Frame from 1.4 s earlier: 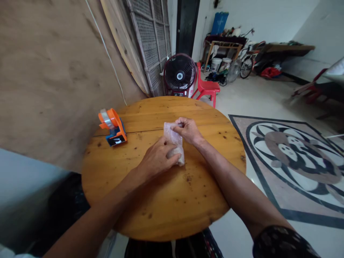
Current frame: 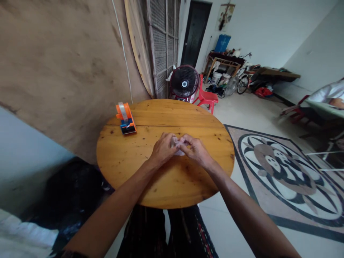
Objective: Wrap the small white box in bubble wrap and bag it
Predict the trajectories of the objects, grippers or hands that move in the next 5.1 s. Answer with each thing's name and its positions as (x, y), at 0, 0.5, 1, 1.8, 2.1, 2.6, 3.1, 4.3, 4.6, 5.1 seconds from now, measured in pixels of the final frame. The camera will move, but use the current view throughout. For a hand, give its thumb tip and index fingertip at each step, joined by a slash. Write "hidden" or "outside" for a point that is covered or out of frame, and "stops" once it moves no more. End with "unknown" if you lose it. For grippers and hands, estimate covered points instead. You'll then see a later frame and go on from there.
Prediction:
small white box: (178, 148) (176, 149) (175, 150) (177, 149) (177, 146) (174, 145) (174, 145) (171, 139) (172, 138) (174, 140)
pinkish bubble wrap sheet: (178, 146) (177, 148) (175, 150) (177, 149) (177, 145) (174, 145) (174, 145) (172, 138) (172, 137) (174, 140)
left hand: (179, 145)/(176, 140) (172, 156)/(179, 141) (174, 154)/(179, 140) (176, 152)/(182, 141) (175, 147)/(177, 142) (174, 142)/(173, 145) (177, 147)/(181, 140) (171, 136)/(174, 134) (173, 138)/(175, 132) (177, 143)/(178, 134)
right hand: (179, 145)/(181, 146) (179, 149)/(179, 149) (179, 158)/(173, 149) (184, 164)/(177, 148) (181, 154)/(180, 137) (178, 143)/(178, 136) (181, 141)/(180, 134) (181, 144)/(179, 140) (184, 143)/(179, 140) (184, 142)/(181, 143)

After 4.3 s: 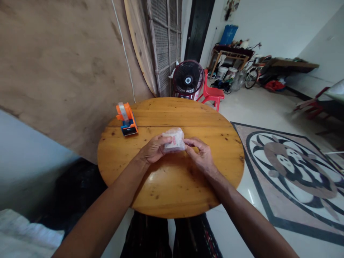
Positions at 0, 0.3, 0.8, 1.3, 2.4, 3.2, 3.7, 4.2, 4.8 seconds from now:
small white box: (173, 141) (174, 140) (176, 143) (177, 145) (181, 151) (178, 152) (177, 153) (176, 151) (177, 144)
pinkish bubble wrap sheet: (174, 140) (175, 140) (176, 143) (177, 145) (181, 151) (179, 152) (177, 153) (176, 151) (177, 144)
left hand: (173, 139)/(177, 136) (175, 140)/(178, 133) (179, 146)/(181, 136) (182, 150)/(183, 137) (184, 156)/(186, 144) (183, 155)/(185, 145) (180, 151)/(182, 145) (176, 148)/(182, 142) (175, 141)/(179, 136)
right hand: (184, 147)/(181, 143) (187, 146)/(181, 142) (187, 145)/(184, 146) (185, 147)/(183, 142) (188, 142)/(188, 139) (184, 148)/(180, 149) (184, 151)/(176, 148) (185, 152)/(177, 144) (180, 152)/(183, 132)

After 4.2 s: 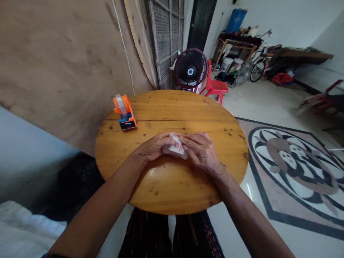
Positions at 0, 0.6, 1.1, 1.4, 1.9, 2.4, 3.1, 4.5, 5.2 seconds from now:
small white box: (176, 147) (178, 139) (181, 145) stops
pinkish bubble wrap sheet: (176, 147) (178, 140) (181, 148) stops
left hand: (177, 144)/(183, 137) (175, 136)/(180, 131) (170, 140)/(172, 131) (174, 142)/(173, 136) (174, 141)/(175, 136) (175, 142)/(174, 138) (178, 146)/(183, 138) (171, 142)/(175, 135) (172, 145)/(175, 150)
right hand: (186, 148)/(177, 139) (180, 148)/(184, 127) (184, 155)/(187, 135) (193, 153)/(190, 145) (194, 153)/(190, 146) (192, 147)/(188, 143) (191, 147)/(187, 142) (195, 142)/(190, 138) (190, 144)/(184, 143)

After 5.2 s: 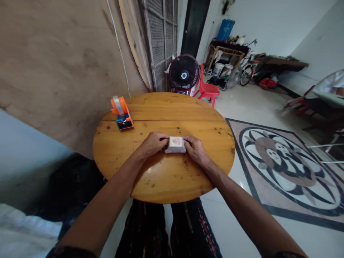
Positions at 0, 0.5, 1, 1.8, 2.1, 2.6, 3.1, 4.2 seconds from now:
left hand: (167, 142)/(170, 146) (164, 143)/(171, 139) (167, 143)/(172, 142) (169, 145)/(174, 148) (167, 143)/(171, 139) (169, 146)/(171, 151) (168, 142)/(171, 141) (169, 145)/(169, 151)
right hand: (184, 141)/(178, 140) (190, 135)/(187, 134) unknown

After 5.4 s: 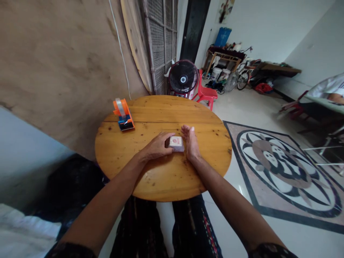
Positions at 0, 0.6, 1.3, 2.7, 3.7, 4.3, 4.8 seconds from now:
pinkish bubble wrap sheet: (176, 145) (176, 145) (175, 145) (173, 148) (172, 148) (172, 146) (174, 136)
left hand: (172, 149)/(176, 135) (172, 150)/(175, 133) (169, 145)/(173, 135) (167, 147)/(166, 141) (170, 146)/(167, 140) (173, 151)/(173, 130) (176, 150)/(168, 121)
right hand: (193, 127)/(183, 126) (191, 128)/(181, 126) (190, 128)/(182, 128) (180, 136)/(179, 134) (177, 137)/(175, 140) (176, 136)/(175, 140) (178, 116)/(178, 119)

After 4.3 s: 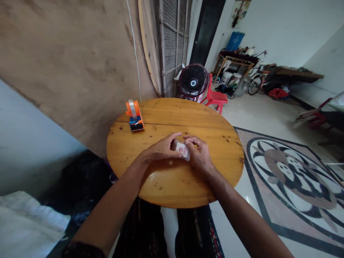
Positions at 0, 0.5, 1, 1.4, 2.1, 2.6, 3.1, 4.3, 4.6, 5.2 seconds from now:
pinkish bubble wrap sheet: (182, 150) (184, 140) (186, 143) (185, 140) (185, 141) (182, 139) (183, 137) (181, 135) stops
left hand: (182, 155)/(182, 134) (185, 154)/(178, 124) (183, 140)/(180, 125) (175, 136)/(175, 126) (177, 134)/(175, 126) (170, 134)/(170, 127) (173, 127)/(173, 132) (163, 129)/(162, 133) (162, 130)/(162, 131) (161, 132)/(164, 132)
right hand: (186, 141)/(185, 144) (190, 120)/(189, 123) (191, 107)/(191, 112) (190, 112)/(191, 116) (179, 128)/(185, 128) (196, 128)/(197, 131) (189, 118)/(190, 124) (194, 115)/(195, 121) (194, 118)/(198, 125) (192, 122)/(192, 122)

